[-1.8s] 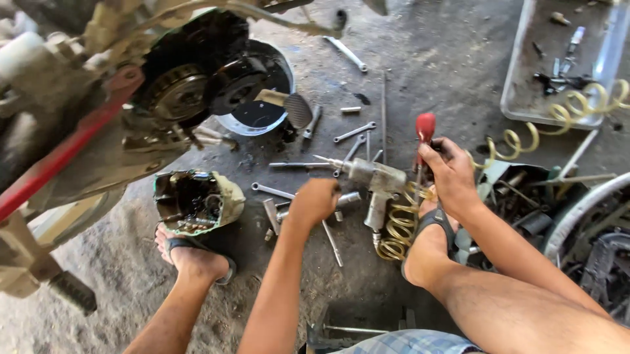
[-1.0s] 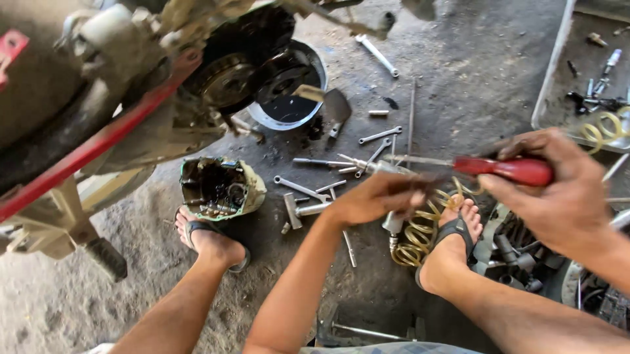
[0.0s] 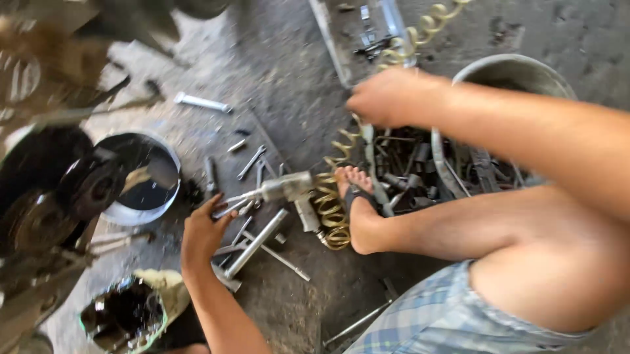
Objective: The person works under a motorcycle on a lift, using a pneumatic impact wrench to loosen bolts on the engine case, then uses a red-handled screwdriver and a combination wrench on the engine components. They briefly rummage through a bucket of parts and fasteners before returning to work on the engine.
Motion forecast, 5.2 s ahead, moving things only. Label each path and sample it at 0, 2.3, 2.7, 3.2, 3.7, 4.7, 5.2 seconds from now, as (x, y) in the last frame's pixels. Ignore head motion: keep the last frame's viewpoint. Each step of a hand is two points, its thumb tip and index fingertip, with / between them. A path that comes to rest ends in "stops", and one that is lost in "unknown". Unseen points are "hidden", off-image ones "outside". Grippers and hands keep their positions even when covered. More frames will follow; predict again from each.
large combination wrench: hidden (562, 77) (562, 77) (562, 77) hidden hidden (552, 113)
metal C-clamp: hidden (522, 127) (514, 133) (501, 142) (496, 150) (545, 152) (536, 160)
flat metal bar tool: hidden (540, 117) (547, 128) (527, 150) (515, 177) (531, 195) (530, 203)
left hand: (237, 213)/(225, 197) (190, 201)/(191, 184) (200, 199)/(197, 185) (190, 195)/(187, 181) (167, 190)/(168, 175) (432, 150)/(452, 145) (423, 150)/(437, 144)
right hand: (369, 120)/(366, 111) (417, 127)/(436, 114) (433, 133)/(465, 112) (433, 131)/(453, 133) (415, 158)/(434, 141) (416, 170)/(441, 150) (413, 172)/(439, 152)

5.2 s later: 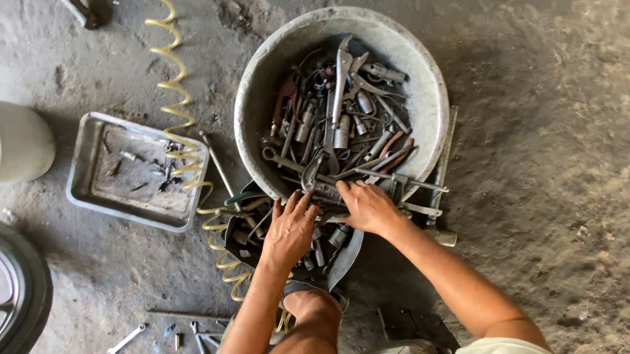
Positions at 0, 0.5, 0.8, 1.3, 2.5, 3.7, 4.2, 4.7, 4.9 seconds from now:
large combination wrench: (300, 169) (301, 167) (306, 148) (306, 148) (306, 148) (339, 211) (249, 306) outside outside
metal C-clamp: (354, 192) (365, 173) (378, 96) (370, 118) (370, 118) (370, 118) hidden hidden hidden
flat metal bar tool: (413, 207) (413, 183) (333, 93) (398, 112) (398, 112) (398, 112) hidden hidden hidden
left hand: (308, 220)/(316, 200) (270, 240)/(264, 211) (248, 241)/(237, 216) (256, 246)/(248, 223) (208, 276)/(217, 273) outside outside outside outside
right hand: (339, 218)/(341, 179) (369, 188)/(356, 165) (384, 123)/(381, 93) (312, 156)/(318, 158) (321, 221)/(330, 224) (374, 206)/(378, 214) unknown

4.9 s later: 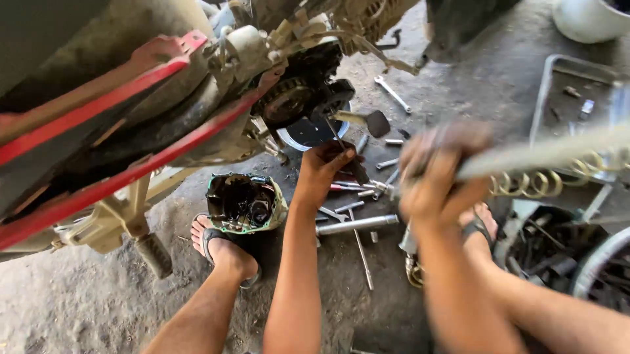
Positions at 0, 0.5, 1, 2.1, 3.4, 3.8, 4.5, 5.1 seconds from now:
black-handled screwdriver: (345, 149) (338, 168) (331, 166) (330, 169) (327, 169) (329, 167) (328, 171) (340, 172)
large combination wrench: (512, 159) (487, 213) (438, 219) (394, 239) (386, 228) (395, 229) (381, 212) (391, 216)
left hand: (350, 150)/(353, 149) (344, 166)/(343, 162) (335, 165)/(337, 158) (329, 167)/(333, 160) (324, 171)/(333, 159) (325, 169)/(334, 157) (322, 167)/(330, 159) (346, 173)/(344, 167)
right hand: (441, 150)/(437, 142) (400, 205)/(397, 198) (379, 208)/(379, 204) (355, 209)/(361, 205) (358, 207)/(365, 205) (359, 211)/(365, 208) (365, 201)/(371, 205) (366, 198)/(380, 207)

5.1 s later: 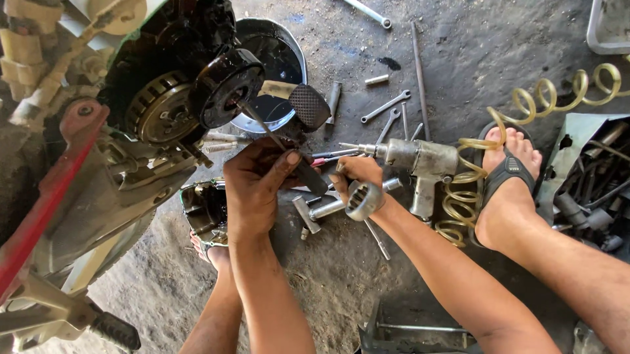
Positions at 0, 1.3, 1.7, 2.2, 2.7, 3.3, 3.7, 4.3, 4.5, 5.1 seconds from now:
black-handled screwdriver: (288, 154) (282, 137) (299, 135) (295, 134) (294, 136) (285, 132) (283, 136) (285, 135) (283, 135) (292, 143)
large combination wrench: (356, 192) (370, 196) (374, 207) (351, 181) (361, 183) (360, 182) (346, 178) (332, 182) (336, 177) (353, 184)
left hand: (294, 155)/(293, 147) (289, 135)/(289, 127) (304, 136)/(303, 129) (301, 131)/(300, 127) (299, 129)/(300, 127) (291, 131)/(291, 130) (292, 130)/(294, 128) (292, 128)/(293, 129) (290, 130)/(290, 129) (302, 142)/(300, 137)
right hand: (330, 173)/(347, 180) (337, 170)/(347, 168) (338, 168)/(334, 175) (308, 197)/(307, 214) (308, 199)/(307, 217) (300, 196)/(299, 214) (295, 203)/(289, 212) (310, 194)/(306, 215) (302, 201)/(303, 219) (307, 192)/(311, 209)

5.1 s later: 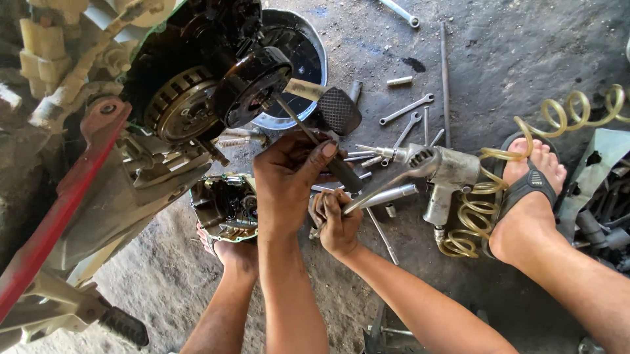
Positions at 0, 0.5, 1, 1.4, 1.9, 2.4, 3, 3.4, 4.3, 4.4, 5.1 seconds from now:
large combination wrench: (376, 190) (367, 199) (368, 203) (359, 193) (377, 200) (364, 197) (347, 198) (342, 201) (362, 189) (362, 190) (369, 215)
left hand: (331, 148)/(328, 141) (326, 141)/(322, 136) (325, 137)/(320, 133) (324, 132)/(321, 131) (321, 130)/(318, 130) (316, 142)/(317, 137) (316, 142)/(316, 139) (315, 141)/(316, 142) (312, 148)/(321, 139) stops
right hand: (327, 195)/(330, 211) (320, 206)/(319, 218) (322, 207)/(319, 218) (334, 195)/(329, 207) (339, 184)/(338, 187) (334, 193)/(333, 184) (330, 194)/(330, 201) (340, 193)/(336, 191) (337, 189)/(336, 182) (338, 190)/(336, 183) (342, 189)/(349, 197)

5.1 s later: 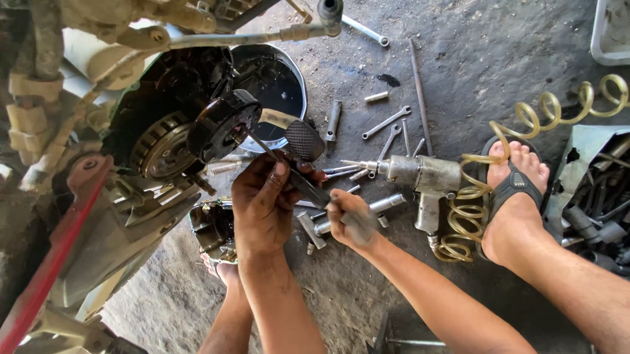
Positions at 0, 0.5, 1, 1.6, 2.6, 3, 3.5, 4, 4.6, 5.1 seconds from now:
large combination wrench: (354, 221) (332, 197) (338, 206) (339, 210) (347, 231) (340, 233) (330, 206) (344, 222) (349, 206) (368, 181)
left hand: (280, 162)/(289, 159) (278, 162)/(287, 159) (294, 165)/(294, 163) (289, 165)/(291, 165) (292, 166)/(292, 165) (292, 165)/(293, 165) (288, 164)/(290, 163) (287, 160)/(290, 160) (282, 159)/(288, 156) (278, 175)/(288, 166)
right hand: (327, 198)/(335, 205) (324, 200)/(325, 202) (328, 203)/(332, 199) (328, 200)/(331, 199) (331, 204)/(342, 212) (323, 209)/(336, 214) (334, 200)/(341, 208) (335, 197)/(344, 206) (332, 199)/(339, 202) (339, 192)/(342, 194)

